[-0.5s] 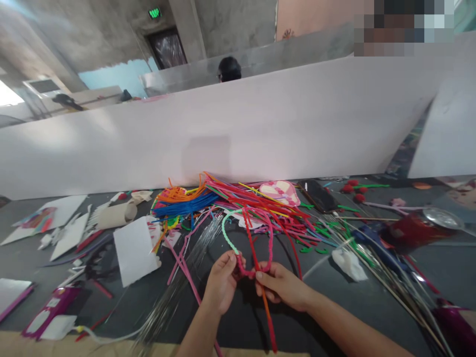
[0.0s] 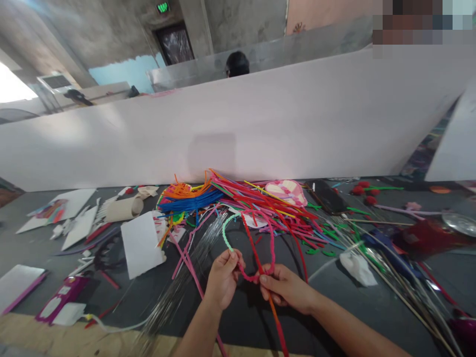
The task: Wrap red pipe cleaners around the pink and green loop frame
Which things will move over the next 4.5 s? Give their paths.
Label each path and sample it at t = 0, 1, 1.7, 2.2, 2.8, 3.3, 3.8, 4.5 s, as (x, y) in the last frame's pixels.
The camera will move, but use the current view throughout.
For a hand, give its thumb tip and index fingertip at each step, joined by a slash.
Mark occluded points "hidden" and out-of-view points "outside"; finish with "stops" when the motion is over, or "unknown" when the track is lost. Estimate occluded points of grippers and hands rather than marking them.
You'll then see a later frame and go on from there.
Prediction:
left hand: (237, 251)/(240, 255) (243, 252)/(243, 259) (264, 271)/(258, 270) (272, 282)/(263, 275) (267, 276)/(258, 270) stops
right hand: (259, 274)/(258, 281) (258, 270)/(260, 277) (276, 253)/(270, 249) (273, 255)/(274, 253) (273, 253)/(270, 249) (267, 258)/(270, 260) (280, 254)/(264, 251) (275, 264)/(264, 264)

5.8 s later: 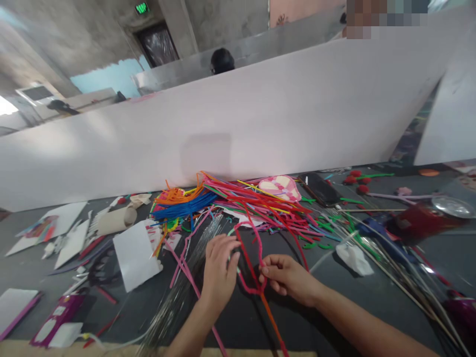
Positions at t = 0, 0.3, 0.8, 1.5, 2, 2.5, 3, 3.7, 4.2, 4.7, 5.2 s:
pink and green pipe cleaner loop frame with red-orange stem: (251, 268) (261, 298) (264, 296) (264, 294) (268, 303) (258, 301) (257, 302) (268, 304) (265, 297) (263, 295) (266, 302)
left hand: (235, 254)/(241, 245) (262, 264)/(273, 266) (265, 263)/(267, 266) (247, 257)/(258, 257) (272, 340)/(268, 305) outside/(287, 324) (273, 349)/(274, 313) (241, 300)/(246, 295) (245, 296)/(245, 299) (244, 291)/(243, 294) (240, 296)/(251, 295)
right hand: (261, 268)/(265, 273) (273, 288)/(269, 284) (278, 283)/(274, 286) (289, 277)/(280, 280) outside (291, 304)/(270, 298) (291, 299)/(271, 295) (302, 352)/outside (262, 320)/(257, 310) (261, 319)/(256, 309) (271, 302)/(260, 291)

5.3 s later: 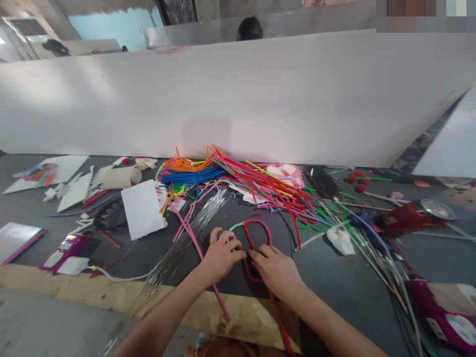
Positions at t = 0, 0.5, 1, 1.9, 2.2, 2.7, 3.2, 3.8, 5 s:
pink and green pipe cleaner loop frame with red-orange stem: (257, 261) (254, 258) (253, 255) (269, 243) (249, 229) (239, 210) (238, 215) (234, 217) (234, 219)
red pipe cleaner: hidden hidden hidden hidden hidden hidden hidden (299, 189) (272, 176)
left hand: (238, 254)/(246, 256) (234, 250)/(239, 249) (230, 246)/(235, 252) (234, 238)/(232, 240) (266, 253)/(266, 257) (254, 228)/(252, 231) (248, 236)/(245, 237) (244, 238)/(242, 240) (246, 243)/(244, 240)
right hand: (257, 260)/(250, 253) (251, 265)/(246, 252) (242, 276)/(238, 258) (276, 284)/(276, 296) (262, 268)/(258, 270) (285, 304)/(285, 316) (305, 210)/(299, 205) (295, 190)/(287, 185) (265, 174)/(266, 170)

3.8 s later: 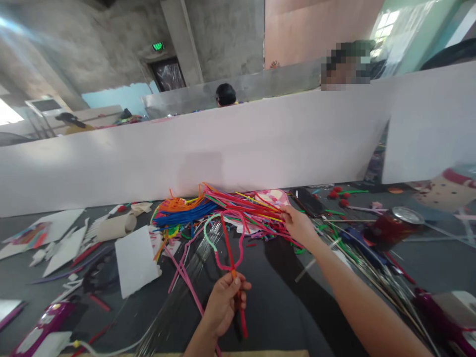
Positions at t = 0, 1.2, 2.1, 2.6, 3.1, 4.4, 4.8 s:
pink and green pipe cleaner loop frame with red-orange stem: (230, 254) (231, 256) (236, 258) (262, 271) (266, 277) (269, 283) (262, 287)
red pipe cleaner: (289, 215) (264, 205) (270, 198) (293, 211) (288, 216) (306, 205) (302, 210)
red pipe cleaner: hidden hidden (265, 202) (288, 222) hidden (297, 251) (297, 251)
left hand: (242, 276)/(241, 279) (245, 282)/(243, 279) (249, 286)/(247, 282) (279, 307)/(274, 304) (248, 281)/(250, 275) (255, 243)/(260, 239) (251, 244)/(253, 243)
right hand: (285, 216)/(278, 213) (257, 204)/(257, 200) (267, 197)/(262, 197) (293, 213)/(290, 216) (287, 219)/(284, 223) (303, 208)/(300, 202) (300, 212)/(294, 204)

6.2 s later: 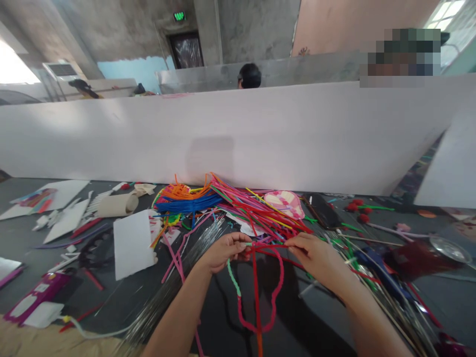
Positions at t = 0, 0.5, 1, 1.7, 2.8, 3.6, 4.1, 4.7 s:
pink and green pipe cleaner loop frame with red-orange stem: (257, 297) (258, 296) (259, 295) (264, 295) (262, 290) (271, 348) stops
red pipe cleaner: (306, 250) (307, 251) (300, 252) (271, 243) (260, 239) (267, 287) (266, 282) (264, 283)
left hand: (249, 245)/(250, 242) (249, 240)/(253, 241) (249, 236)/(255, 240) (248, 235)/(261, 241) (261, 244)/(258, 243) (229, 289)/(232, 282) (258, 282)/(257, 277) (260, 287)/(267, 282)
right hand: (293, 246)/(283, 247) (296, 247)/(284, 248) (292, 248)/(281, 251) (267, 252)/(261, 252) (271, 241)/(270, 242) (285, 299)/(283, 303) (282, 291)/(282, 291) (279, 286)/(280, 289)

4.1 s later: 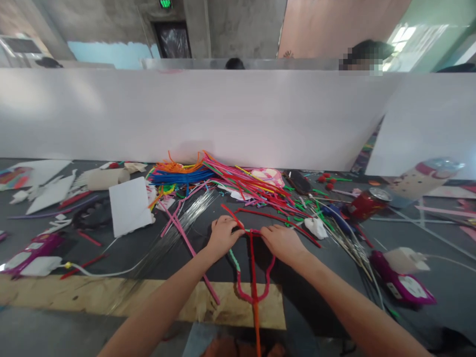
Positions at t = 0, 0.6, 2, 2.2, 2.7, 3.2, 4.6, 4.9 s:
right hand: (264, 235)/(264, 237) (261, 232)/(262, 236) (271, 225)/(268, 222) (266, 227)/(262, 226) (264, 233)/(261, 232) (274, 235)/(266, 232) (257, 230)/(255, 233) (254, 230)/(251, 234)

